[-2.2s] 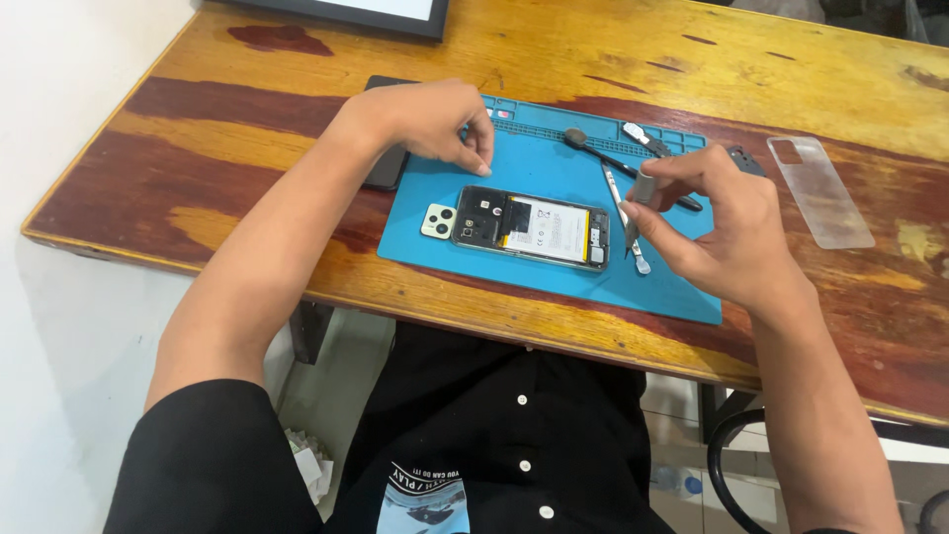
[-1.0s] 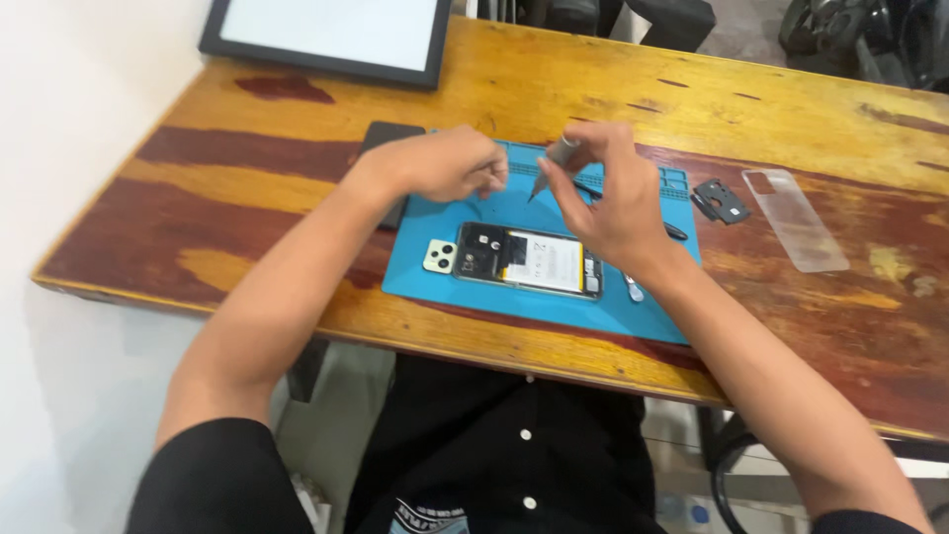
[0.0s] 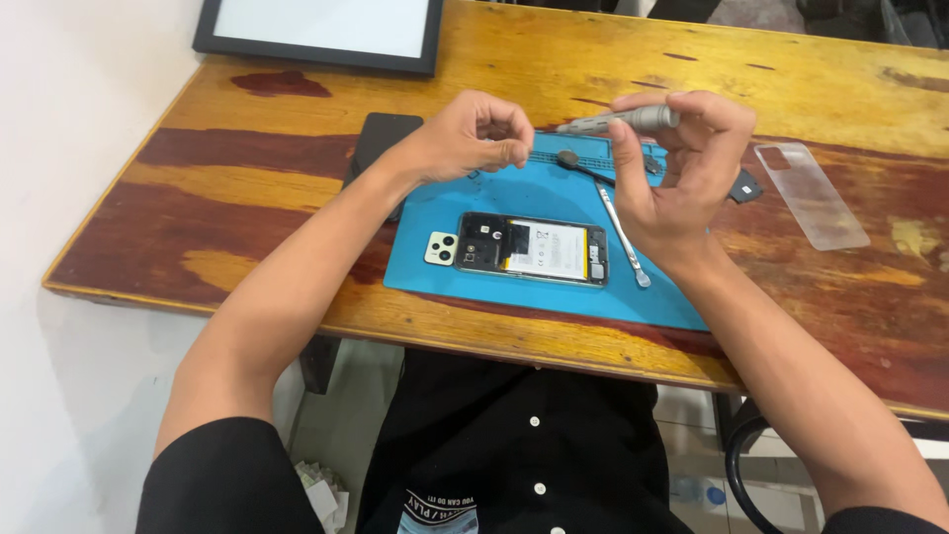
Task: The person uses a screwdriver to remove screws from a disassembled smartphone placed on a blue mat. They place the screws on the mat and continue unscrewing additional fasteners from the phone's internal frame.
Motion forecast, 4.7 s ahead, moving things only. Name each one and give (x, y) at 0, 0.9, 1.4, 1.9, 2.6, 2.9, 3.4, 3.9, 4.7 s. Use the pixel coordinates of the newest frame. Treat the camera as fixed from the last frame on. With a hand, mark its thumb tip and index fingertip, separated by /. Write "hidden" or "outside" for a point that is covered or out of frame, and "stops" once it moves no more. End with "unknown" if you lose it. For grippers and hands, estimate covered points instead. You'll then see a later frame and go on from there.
gray precision screwdriver: (620, 122) (589, 146) (589, 149) (589, 152) (584, 147) (550, 161) (521, 177) (509, 183) (488, 180)
left hand: (527, 154)/(522, 157) (527, 169)/(522, 155) (528, 170)/(523, 158) (527, 170)/(522, 158) (521, 174)/(515, 164) (482, 202)/(496, 192) (464, 213)/(490, 217) stops
right hand: (614, 128)/(672, 104) (588, 144)/(642, 130) (587, 145)/(638, 133) (585, 147)/(635, 135) (579, 143)/(625, 123) (539, 161)/(575, 134) (520, 177)/(532, 148) (511, 186)/(513, 152) (502, 192)/(476, 147)

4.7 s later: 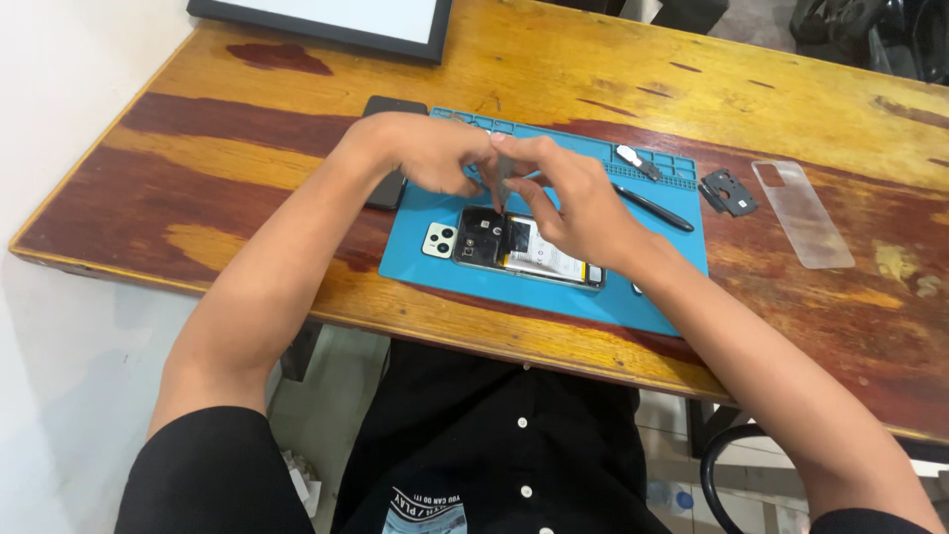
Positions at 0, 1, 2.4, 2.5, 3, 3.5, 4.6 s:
gray precision screwdriver: (503, 171) (508, 170) (521, 163) (520, 161) (522, 163) (522, 172) (618, 104)
left hand: (470, 199)/(495, 204) (485, 149)/(499, 139) (467, 183)/(486, 166) (476, 187)/(496, 173) (491, 188)/(495, 182) (507, 116)/(491, 112) (539, 75)/(529, 107)
right hand: (514, 184)/(495, 135) (514, 185)/(499, 140) (539, 205)/(524, 127) (540, 208)/(528, 125) (521, 196)/(527, 134) (510, 193)/(520, 137) (603, 110)/(662, 96)

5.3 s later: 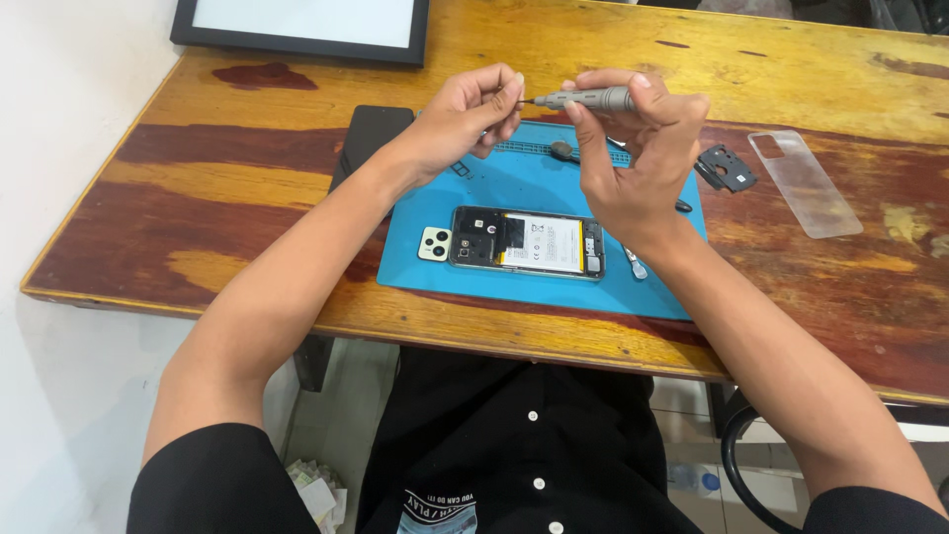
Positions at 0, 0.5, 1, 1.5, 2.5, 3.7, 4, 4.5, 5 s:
gray precision screwdriver: (586, 99) (587, 100) (583, 105) (580, 104) (582, 104) (586, 103) (592, 98) (564, 119) (487, 159)
left hand: (520, 80)/(511, 111) (520, 81)/(509, 114) (521, 83)/(507, 115) (519, 80)/(505, 116) (519, 76)/(507, 114) (522, 80)/(510, 117) (525, 87)/(520, 119) (491, 117)/(482, 157) (469, 160)/(461, 201)
right hand: (577, 103)/(630, 87) (575, 106)/(626, 88) (571, 110)/(623, 95) (568, 109)/(618, 89) (568, 111)/(620, 94) (572, 108)/(627, 89) (576, 106)/(634, 80) (557, 127)/(611, 98) (483, 165)/(506, 120)

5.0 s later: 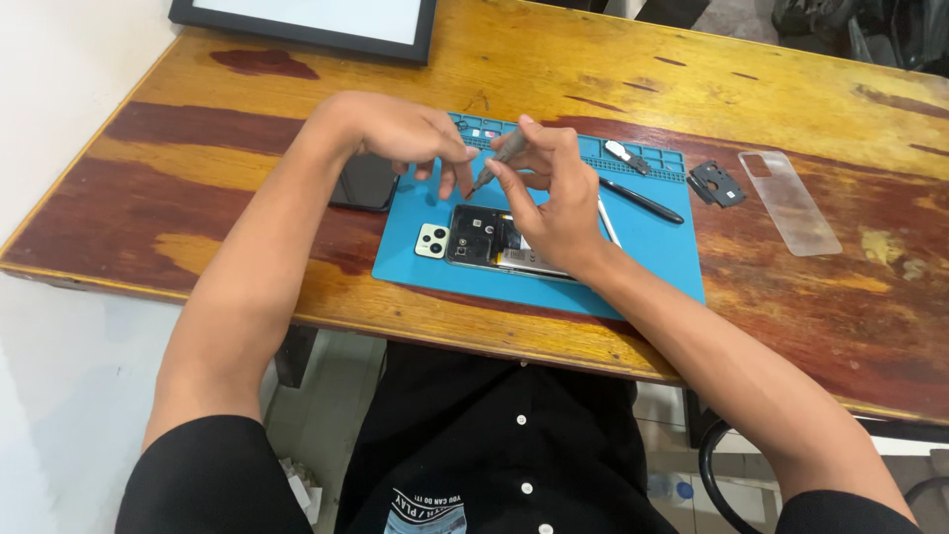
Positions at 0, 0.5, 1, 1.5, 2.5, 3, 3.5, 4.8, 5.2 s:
gray precision screwdriver: (498, 159) (486, 161) (485, 161) (485, 163) (483, 167) (475, 165) (466, 164) (491, 160) (554, 127)
left hand: (477, 158)/(465, 199) (475, 164)/(465, 203) (479, 163)/(464, 204) (476, 162)/(463, 200) (466, 152)/(455, 180) (466, 147)/(451, 178) (462, 144)/(451, 176) (451, 178)/(457, 176) (488, 148)/(461, 159)
right hand: (493, 165)/(521, 121) (483, 170)/(502, 123) (482, 174)/(496, 126) (482, 173)/(498, 127) (482, 172)/(494, 129) (475, 174)/(480, 129) (471, 186)/(467, 127) (489, 178)/(510, 117) (546, 137)/(584, 77)

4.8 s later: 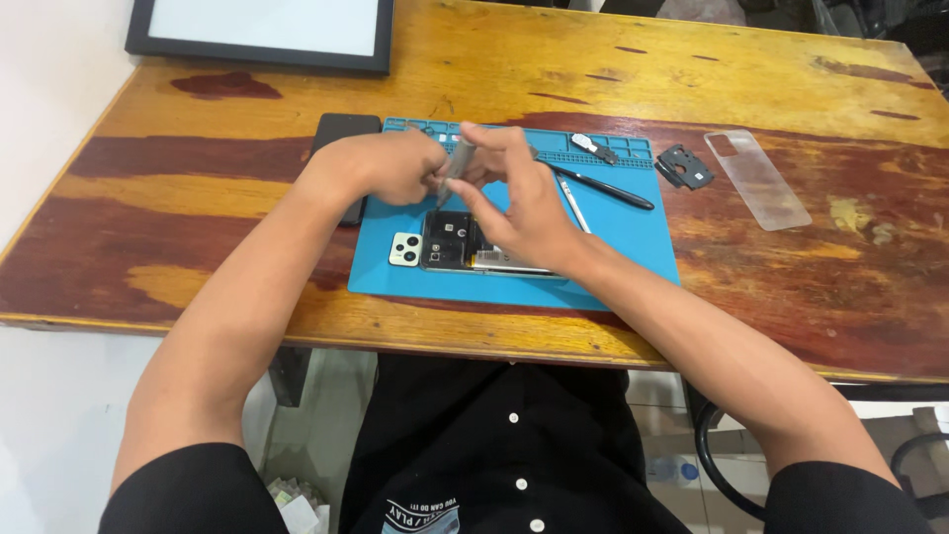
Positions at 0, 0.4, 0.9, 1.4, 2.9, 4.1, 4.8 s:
gray precision screwdriver: (454, 169) (511, 133) (551, 99) (554, 100) (488, 162) (445, 216) (444, 218)
left hand: (423, 190)/(429, 187) (455, 158)/(431, 170) (482, 112)/(469, 142) (482, 113)/(476, 146) (446, 179)/(438, 213) (411, 226)/(426, 235) (423, 216)/(426, 227)
right hand: (455, 187)/(467, 126) (506, 143)/(534, 83) (539, 113)/(593, 73) (542, 116)/(599, 82) (485, 175)/(519, 122) (445, 235)/(450, 177) (444, 237)/(449, 178)

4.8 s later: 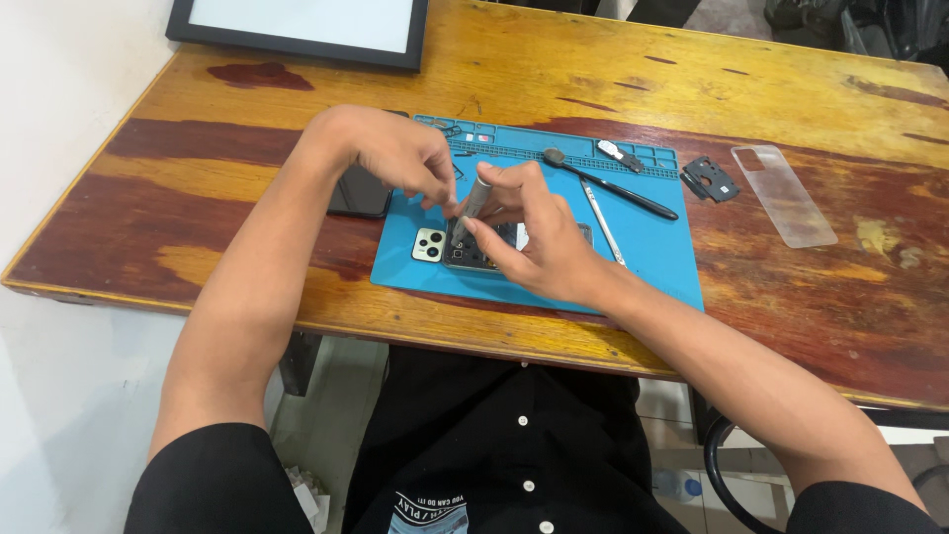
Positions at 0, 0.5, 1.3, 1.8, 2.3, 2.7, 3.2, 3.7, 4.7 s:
gray precision screwdriver: (472, 208) (460, 209) (461, 209) (504, 161) (551, 126) (554, 123) (496, 212) (503, 195) (557, 118)
left hand: (447, 206)/(448, 218) (444, 200)/(445, 214) (457, 149)/(450, 141) (462, 212)/(463, 207) (463, 210)/(478, 191) (470, 207)/(470, 198) (481, 135)/(460, 137) (475, 128)/(470, 121) (486, 47)/(485, 76)
right hand: (470, 227)/(480, 168) (469, 230)/(461, 184) (460, 233)/(461, 177) (495, 182)/(519, 121) (541, 135)/(579, 89) (541, 130)/(583, 83) (491, 304)/(469, 189) (486, 250)/(488, 180) (551, 128)/(556, 94)

